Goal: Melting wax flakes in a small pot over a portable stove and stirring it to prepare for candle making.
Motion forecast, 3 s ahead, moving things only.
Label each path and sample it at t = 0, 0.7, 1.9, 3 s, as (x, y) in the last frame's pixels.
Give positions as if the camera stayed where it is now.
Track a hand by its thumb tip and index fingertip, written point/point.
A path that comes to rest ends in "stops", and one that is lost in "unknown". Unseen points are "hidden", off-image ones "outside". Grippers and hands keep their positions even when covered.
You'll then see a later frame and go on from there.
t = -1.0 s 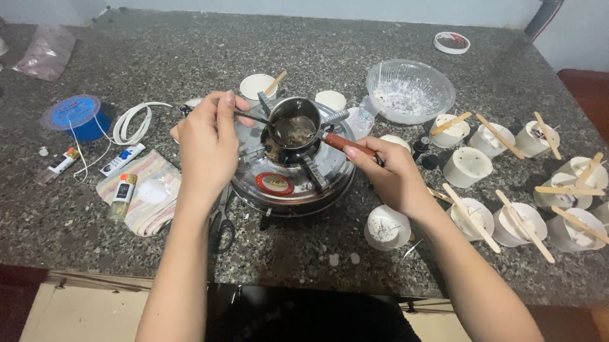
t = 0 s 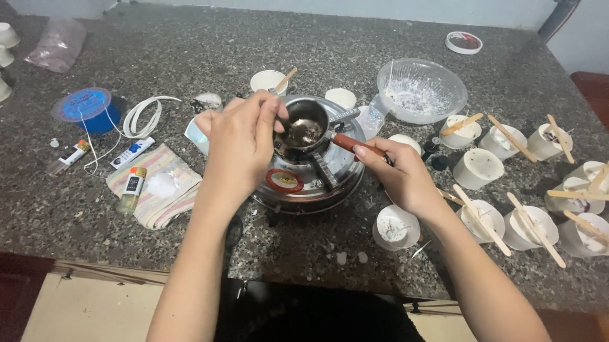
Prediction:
small metal pot with wooden handle: (302, 124) (301, 117) (301, 113) (305, 111)
metal spoon: (284, 121) (268, 105) (273, 105) (263, 109)
left hand: (273, 98)/(285, 120) (245, 86)/(267, 105) (226, 80)/(256, 98) (243, 83)/(262, 104)
right hand: (357, 150)/(354, 166) (358, 150)/(354, 158) (362, 145)/(355, 158) (362, 148)/(354, 152)

